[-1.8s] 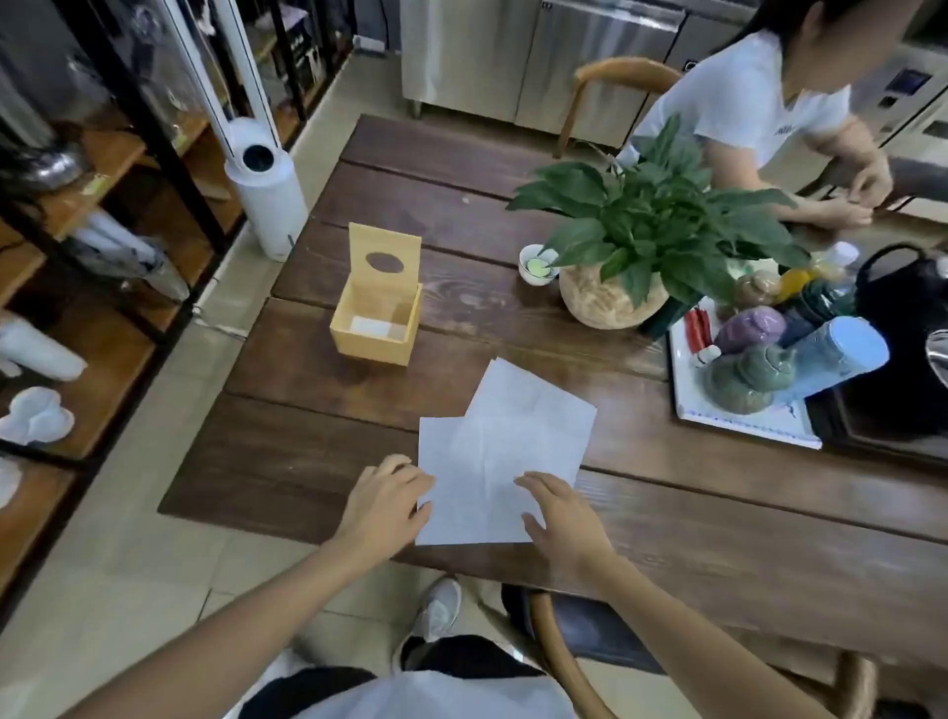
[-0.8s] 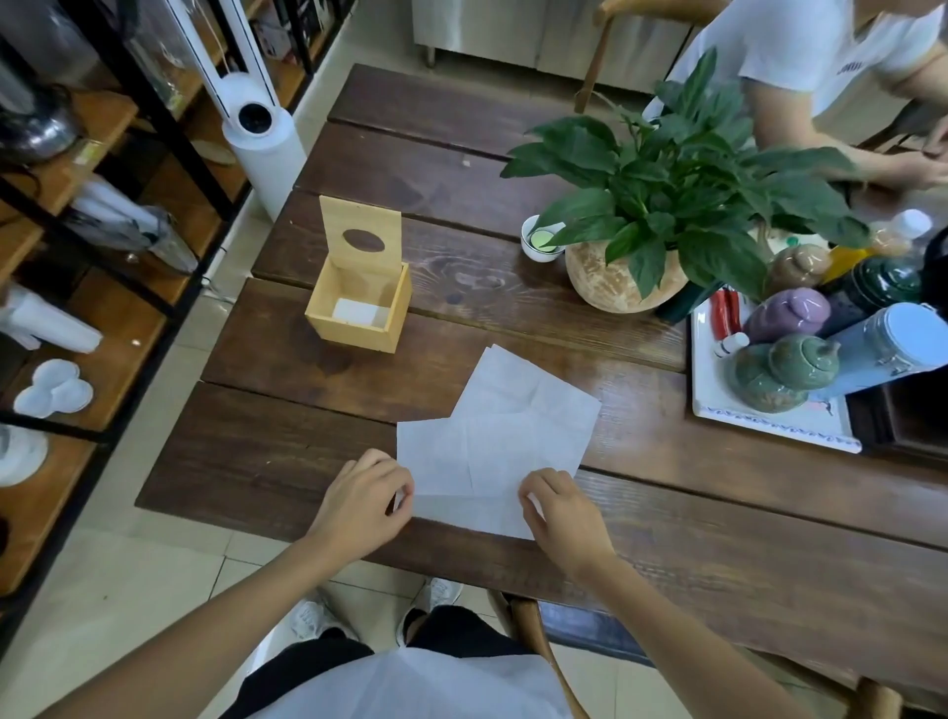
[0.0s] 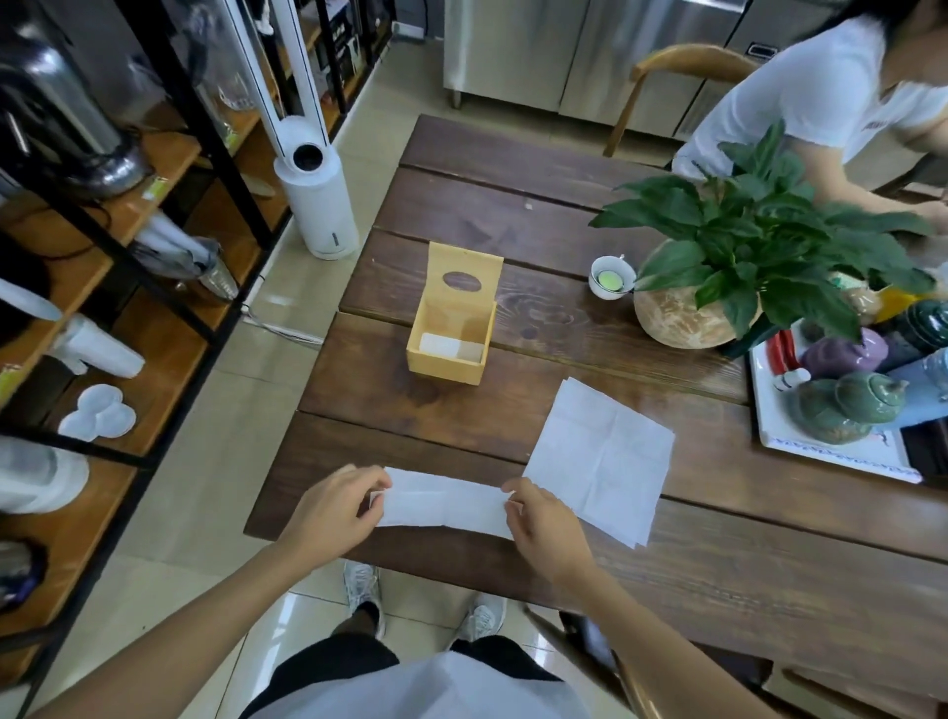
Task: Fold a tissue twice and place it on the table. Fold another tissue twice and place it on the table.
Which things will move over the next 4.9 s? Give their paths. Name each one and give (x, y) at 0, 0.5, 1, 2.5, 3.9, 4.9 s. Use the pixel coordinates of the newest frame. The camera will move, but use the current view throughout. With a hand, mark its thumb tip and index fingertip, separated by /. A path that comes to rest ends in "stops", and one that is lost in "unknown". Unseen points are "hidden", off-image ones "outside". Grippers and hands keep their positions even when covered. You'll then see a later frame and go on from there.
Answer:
white paper tissue: (446, 503) (445, 499) (414, 487) (346, 417) stops
white paper tissue: (601, 460) (601, 460) (601, 460) (601, 460) (596, 460) (564, 448)
left hand: (379, 500)/(387, 490) (359, 514)/(380, 502) (358, 517)/(386, 484) (319, 466)/(339, 442) (568, 420)/(569, 422) (497, 433)/(507, 426)
right hand: (513, 507)/(505, 493) (486, 512)/(513, 507) (425, 488)/(440, 475) (357, 439)/(367, 399) (664, 470)/(663, 468) (633, 457)/(629, 454)

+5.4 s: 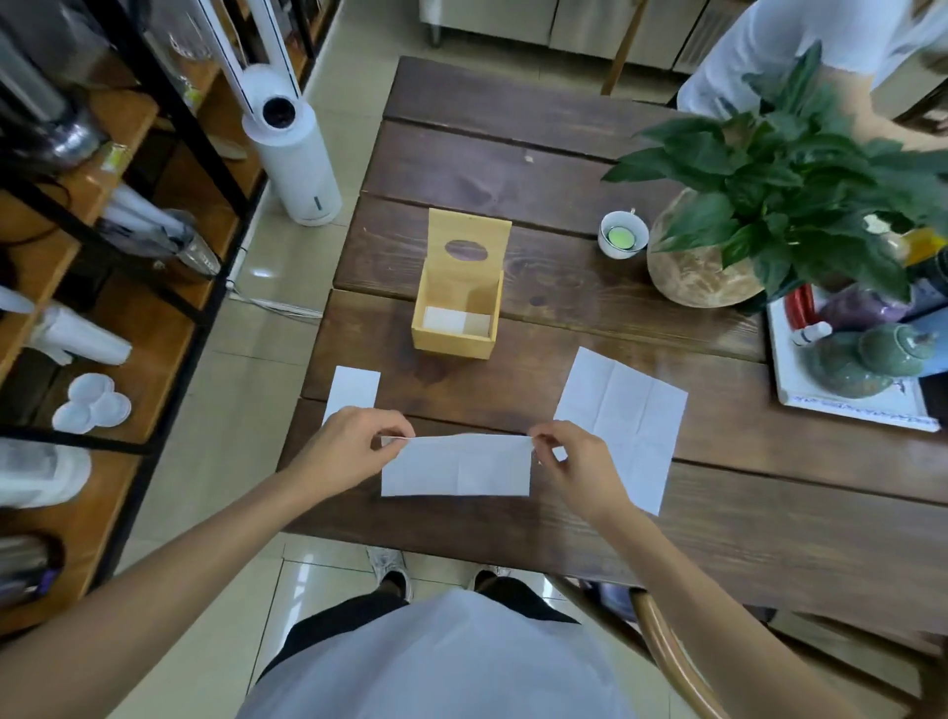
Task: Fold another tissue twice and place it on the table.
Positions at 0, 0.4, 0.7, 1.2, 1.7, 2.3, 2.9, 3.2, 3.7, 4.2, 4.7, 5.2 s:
white paper tissue: (458, 464) (447, 459) (442, 459) (433, 461) (426, 459) (374, 452) (342, 397) stops
left hand: (401, 443)/(411, 444) (382, 507)/(390, 485) (376, 497)/(387, 476) (367, 497)/(381, 479) (372, 484)/(387, 467) (389, 450)/(387, 453) (322, 422)/(322, 415) (322, 423)/(325, 417) (319, 424)/(321, 419) (319, 423)/(320, 419) (321, 425)/(322, 421) (326, 426)/(324, 406)
right hand: (544, 442)/(531, 438) (519, 485)/(512, 476) (455, 456)/(479, 445) (458, 457)/(467, 446) (452, 460)/(468, 443) (402, 444)/(410, 407) (362, 371)/(365, 363) (363, 370)/(366, 361) (361, 373)/(365, 369) (360, 372)/(363, 369) (358, 369)/(367, 365) (363, 421)/(377, 397)

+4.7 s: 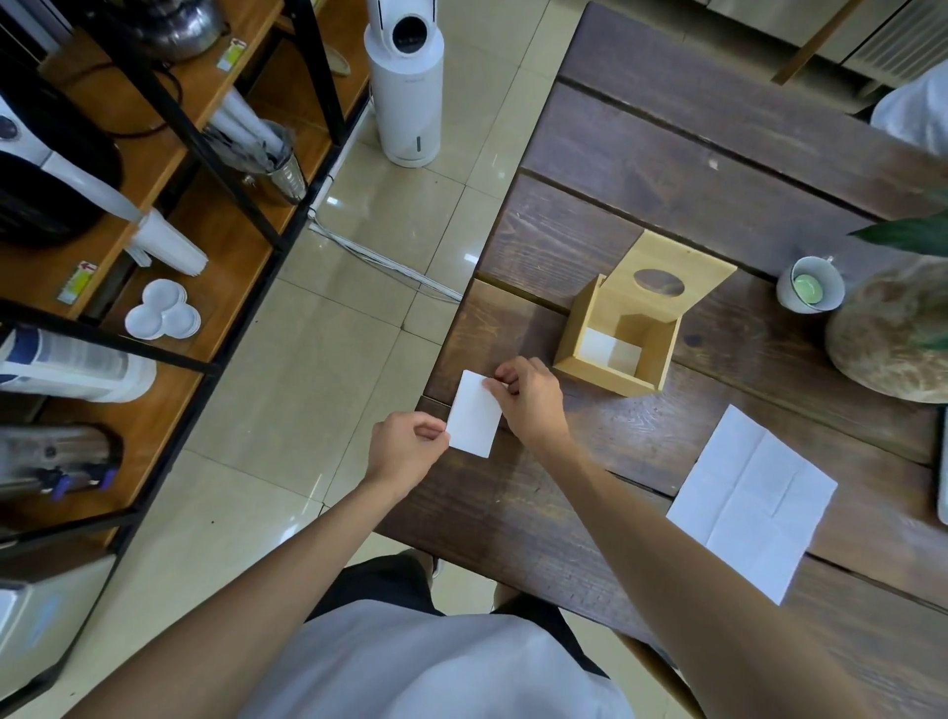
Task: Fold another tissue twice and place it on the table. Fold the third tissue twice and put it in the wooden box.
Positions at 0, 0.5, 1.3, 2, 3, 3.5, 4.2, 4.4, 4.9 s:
white paper tissue: (752, 501) (752, 501) (752, 501) (747, 531) (712, 540) (705, 551) (685, 551) (671, 541) (627, 566)
left hand: (445, 434)/(445, 429) (449, 436)/(448, 412) (603, 478)/(603, 469) (714, 536)/(698, 507) (680, 513)/(677, 518) (682, 530)/(690, 532) (639, 583)/(623, 564) (633, 581)/(625, 563) (635, 573)/(646, 519)
right hand: (490, 379)/(498, 374) (489, 439)/(504, 413) (672, 532)/(663, 524) (737, 615)/(726, 577) (783, 535)/(780, 529) (790, 560)/(785, 545) (714, 566)/(720, 549) (688, 544)/(696, 532) (661, 561)/(647, 548)

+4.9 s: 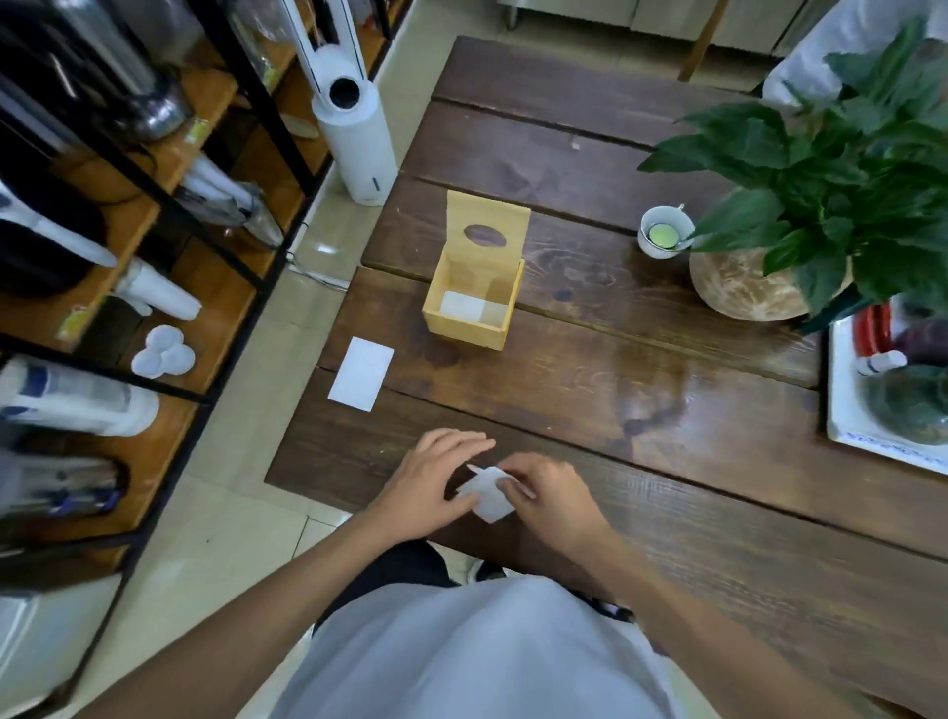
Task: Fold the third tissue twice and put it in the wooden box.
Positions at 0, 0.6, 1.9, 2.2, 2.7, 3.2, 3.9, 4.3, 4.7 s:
white paper tissue: (487, 494) (364, 408) (344, 364) (345, 367) (355, 375) (392, 346) (403, 350) (407, 333) (448, 293)
left hand: (479, 491)/(490, 442) (351, 424)/(353, 419) (329, 386)/(323, 393) (329, 385)/(314, 393) (347, 390)/(347, 376) (374, 349)/(382, 345) (391, 356)/(396, 356) (393, 340)/(406, 340) (429, 296)/(432, 297)
right hand: (503, 479)/(496, 471) (385, 382)/(385, 378) (366, 341)/(376, 338) (369, 353)/(375, 332) (382, 367)/(388, 367) (421, 364)/(424, 349) (425, 366)/(430, 354) (439, 352)/(433, 342) (488, 307)/(488, 299)

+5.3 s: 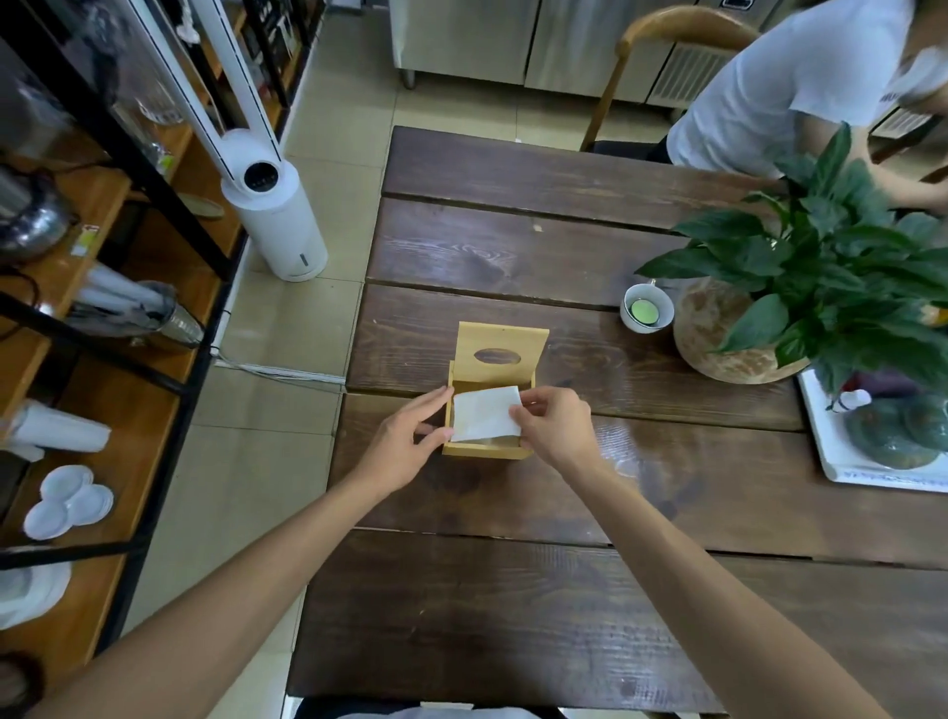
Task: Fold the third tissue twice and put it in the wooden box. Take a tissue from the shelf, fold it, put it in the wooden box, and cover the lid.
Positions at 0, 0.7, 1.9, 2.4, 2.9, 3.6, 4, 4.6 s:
white paper tissue: (486, 414) (477, 420) (479, 424) (461, 493) (417, 668) hidden hidden hidden
left hand: (450, 432)/(452, 386) (450, 432)/(451, 388) (448, 429)/(452, 389) (306, 506)/(310, 433) outside unknown
right hand: (517, 406)/(515, 400) (506, 425)/(516, 434) (485, 435)/(516, 424) (394, 494)/(403, 427) (65, 694)/(25, 578) unknown

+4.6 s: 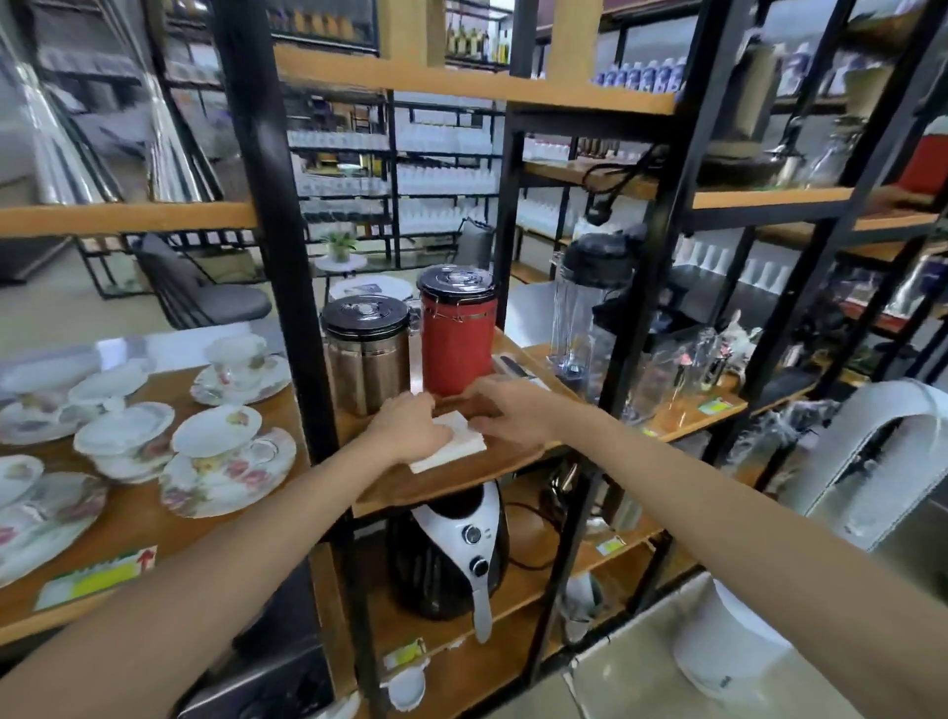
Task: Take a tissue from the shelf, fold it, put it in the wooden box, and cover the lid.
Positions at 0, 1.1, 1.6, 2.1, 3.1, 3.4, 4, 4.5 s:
folded white tissue: (449, 442) (449, 431) (454, 430) (455, 432) (438, 450) (407, 514) outside hidden
left hand: (449, 432)/(433, 425) (446, 434)/(428, 415) (445, 438)/(439, 434) (452, 434)/(438, 436) (412, 456)/(385, 447) (367, 522)/(354, 508) outside unknown
right hand: (474, 426)/(466, 405) (480, 429)/(475, 407) (469, 428)/(478, 419) (474, 436)/(483, 427) (453, 456)/(480, 451) (417, 532)/(445, 533) outside unknown

